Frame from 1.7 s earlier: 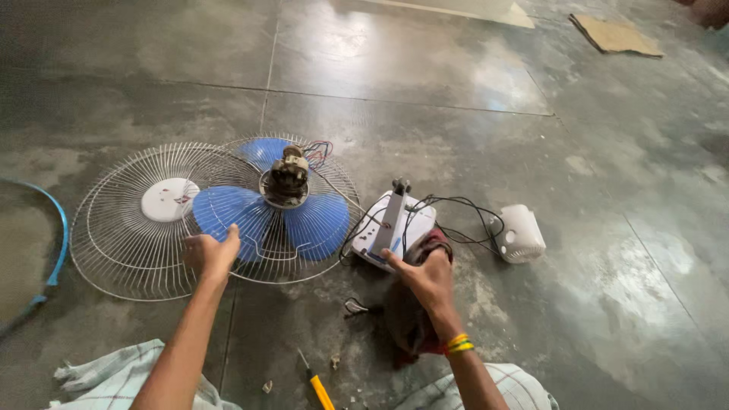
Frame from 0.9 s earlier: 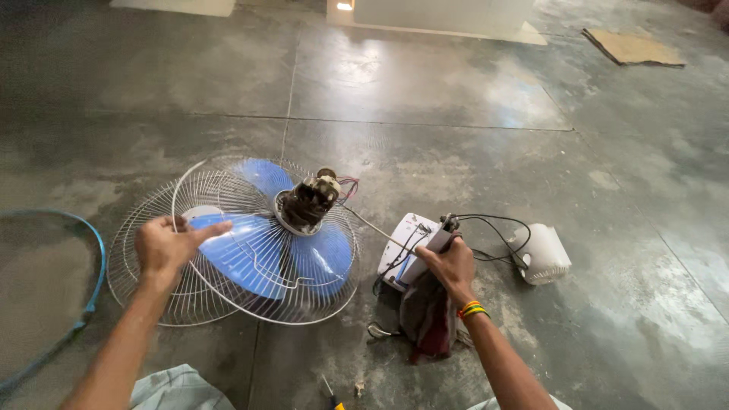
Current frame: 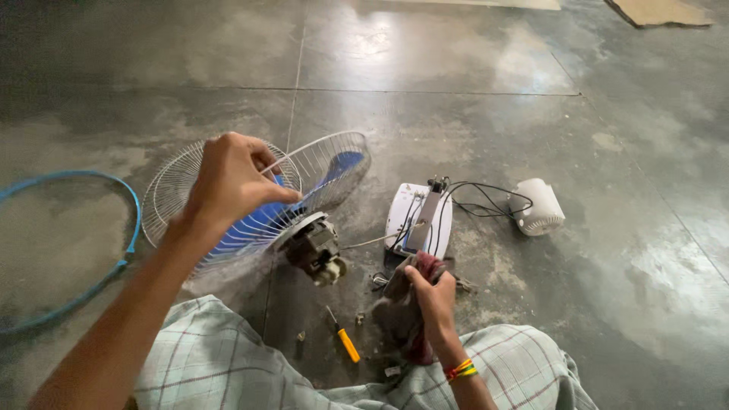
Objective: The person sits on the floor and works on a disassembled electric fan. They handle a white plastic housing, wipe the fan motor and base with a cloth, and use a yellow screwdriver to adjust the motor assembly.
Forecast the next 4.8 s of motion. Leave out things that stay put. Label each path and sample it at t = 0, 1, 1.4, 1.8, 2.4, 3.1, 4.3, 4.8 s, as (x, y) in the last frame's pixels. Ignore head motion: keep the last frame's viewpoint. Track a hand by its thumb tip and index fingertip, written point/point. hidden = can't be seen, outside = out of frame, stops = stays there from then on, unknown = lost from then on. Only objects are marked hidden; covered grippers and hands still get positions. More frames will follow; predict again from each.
fan head with blue blades, wire guard and motor: (285, 216) (276, 245) (267, 240) (261, 231) (267, 227) (265, 228) (274, 219) (267, 216)
dark brown and maroon cloth: (406, 313) (350, 298) (343, 291) (349, 281) (353, 228) (321, 233) (326, 245) (373, 235)
left hand: (292, 196)/(272, 168) (229, 151)/(221, 164) (256, 156)/(203, 111) (250, 156)/(214, 157) (257, 143)/(222, 146) (260, 144)/(230, 137) (243, 139)/(231, 138) (244, 133)/(215, 120)
right hand: (406, 269)/(406, 265) (354, 240)/(356, 244) (342, 235)/(342, 247) (390, 254)/(382, 252) (417, 238)/(409, 214) (366, 220)/(362, 218) (336, 248)/(351, 238) (440, 219)/(439, 200)

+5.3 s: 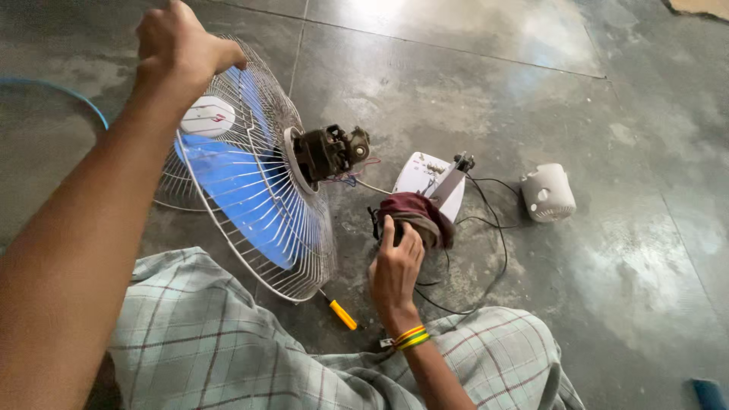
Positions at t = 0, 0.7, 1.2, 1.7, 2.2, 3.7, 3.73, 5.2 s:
fan head with blue blades, wire guard and motor: (268, 169) (278, 170) (289, 172) (298, 175) (302, 169) (295, 170) (296, 171) (306, 172)
dark brown and maroon cloth: (415, 220) (370, 316) stops
yellow screwdriver: (339, 311) (402, 269) (370, 191) (378, 208) (377, 190) (379, 191) (380, 187) (383, 200)
left hand: (244, 60)/(177, 20) (258, 60)/(209, 36) (258, 59)/(228, 54) (271, 57)/(252, 57) (275, 54)/(257, 54) (274, 57)/(247, 42) (274, 57)/(248, 43) (281, 53)/(266, 46)
right hand: (387, 250)/(392, 223) (390, 267)/(395, 265) (364, 194)/(372, 169) (371, 195)/(380, 174) (375, 200)/(381, 180) (374, 188)/(383, 171) stops

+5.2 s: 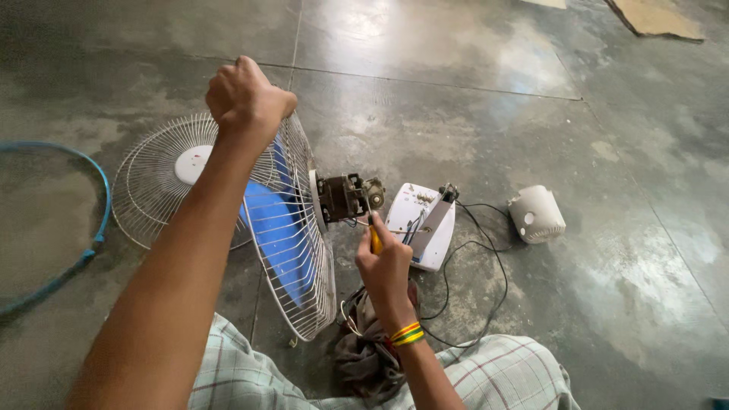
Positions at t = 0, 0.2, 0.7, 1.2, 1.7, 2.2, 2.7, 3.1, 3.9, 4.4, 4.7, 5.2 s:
fan head with blue blades, wire guard and motor: (298, 211) (294, 208) (289, 213) (290, 211) (296, 215) (296, 216) (299, 216) (297, 218) (295, 214) (287, 212) (283, 210) (291, 201)
yellow screwdriver: (374, 232) (369, 217) (372, 233) (366, 225) (372, 225) (371, 225) (368, 230) (374, 233) (406, 232) (401, 231) (424, 222) (380, 226)
left hand: (269, 104)/(255, 98) (269, 104)/(254, 100) (267, 107)/(244, 99) (259, 107)/(244, 105) (263, 110)/(248, 104) (266, 110)/(250, 103) (268, 107)/(249, 102) (268, 106)/(249, 101) (268, 111)/(252, 107) (288, 113)/(247, 103) (299, 110)/(252, 92) (359, 131)/(345, 107)
right hand: (367, 223)/(372, 203) (365, 224)/(373, 206) (366, 226)/(375, 205) (359, 226)/(370, 208) (361, 228)/(372, 209) (362, 224)/(365, 218) (361, 230)/(366, 217) (363, 233)/(368, 221) (395, 230)/(399, 212) (390, 232)/(395, 217) (388, 219)/(405, 227) (341, 257)/(365, 226)

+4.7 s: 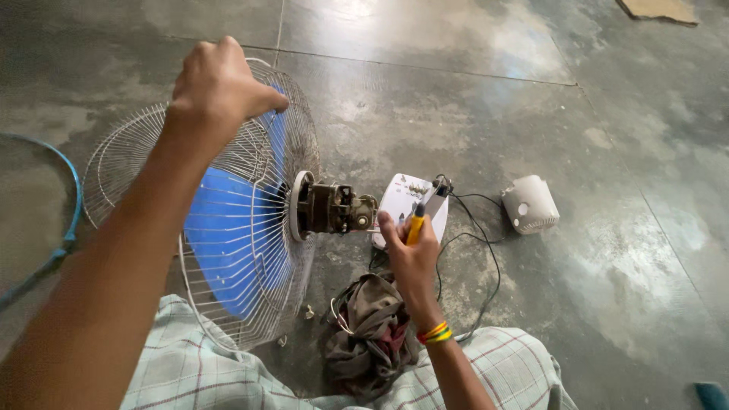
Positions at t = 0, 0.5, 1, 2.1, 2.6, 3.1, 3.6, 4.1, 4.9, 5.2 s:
fan head with blue blades, wire guard and motor: (268, 207) (277, 198) (301, 198) (292, 194) (288, 201) (288, 200) (285, 202) (290, 199) (291, 190) (291, 192)
yellow screwdriver: (417, 221) (371, 224) (409, 241) (416, 246) (399, 247) (409, 287) (408, 282) (406, 289) (399, 291) (394, 296)
left hand: (284, 101)/(233, 80) (350, 123)/(335, 98) (382, 137)/(378, 107) (395, 244)/(369, 237) (376, 222)/(367, 219) (378, 227)/(371, 227) (380, 235)/(367, 232) (383, 233)/(371, 229) stops
right hand: (379, 217)/(397, 226) (330, 256)/(356, 224) (364, 250)/(391, 243) (366, 264)/(396, 255) (369, 249)/(389, 251) (394, 282)/(398, 261) (398, 281)/(401, 263) (397, 289)/(402, 269) (392, 302)/(399, 274) (388, 304)/(393, 272)

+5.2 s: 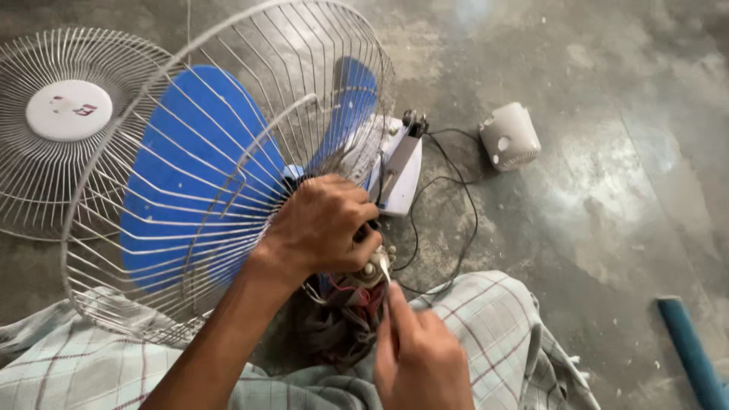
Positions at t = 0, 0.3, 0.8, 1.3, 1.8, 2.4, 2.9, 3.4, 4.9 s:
yellow screwdriver: (393, 307) (394, 313) (388, 311) (392, 300) (404, 329) (419, 294) (430, 271) (429, 290) (427, 278)
left hand: (378, 233)/(365, 223) (375, 234)/(360, 225) (375, 235)/(359, 227) (368, 225)/(355, 221) (363, 208)/(349, 211) (360, 207)/(340, 218) (358, 211)/(338, 222) (357, 207)/(344, 216) (364, 220)/(347, 214)
right hand: (385, 317)/(390, 277) (386, 315)/(393, 275) (381, 309)/(388, 272) (387, 314)/(395, 278) (391, 328)/(394, 298) (397, 301)/(392, 273) (411, 281)/(399, 261) (406, 286)/(397, 272) (410, 284)/(405, 262)

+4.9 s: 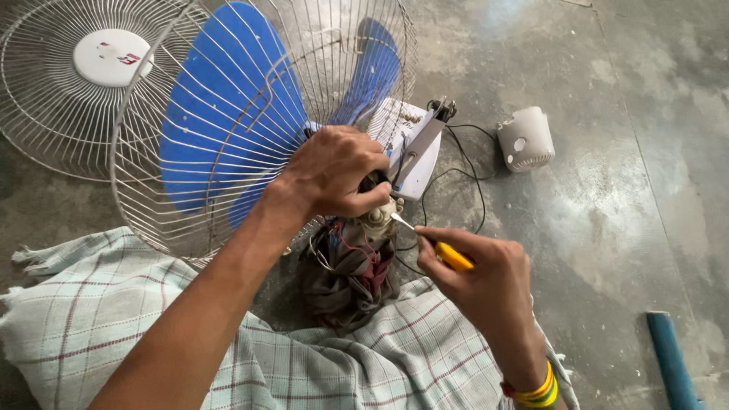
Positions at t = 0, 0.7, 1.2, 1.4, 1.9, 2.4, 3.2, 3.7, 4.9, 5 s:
fan head with blue blades, wire guard and motor: (273, 128) (280, 129) (277, 131) (281, 131) (276, 126) (281, 126) (283, 128) (286, 127) (288, 128) (291, 116)
yellow screwdriver: (442, 248) (431, 254) (430, 256) (433, 259) (439, 247) (432, 256) (413, 256) (409, 256) (415, 247) (411, 235)
right hand: (425, 252)/(422, 230) (414, 253)/(416, 232) (415, 255)/(412, 236) (414, 252)/(410, 235) (421, 245)/(417, 229) (417, 250)/(415, 236) (393, 248)/(398, 235) (387, 243)/(394, 232) (395, 243)/(399, 228) (394, 231)/(397, 221)

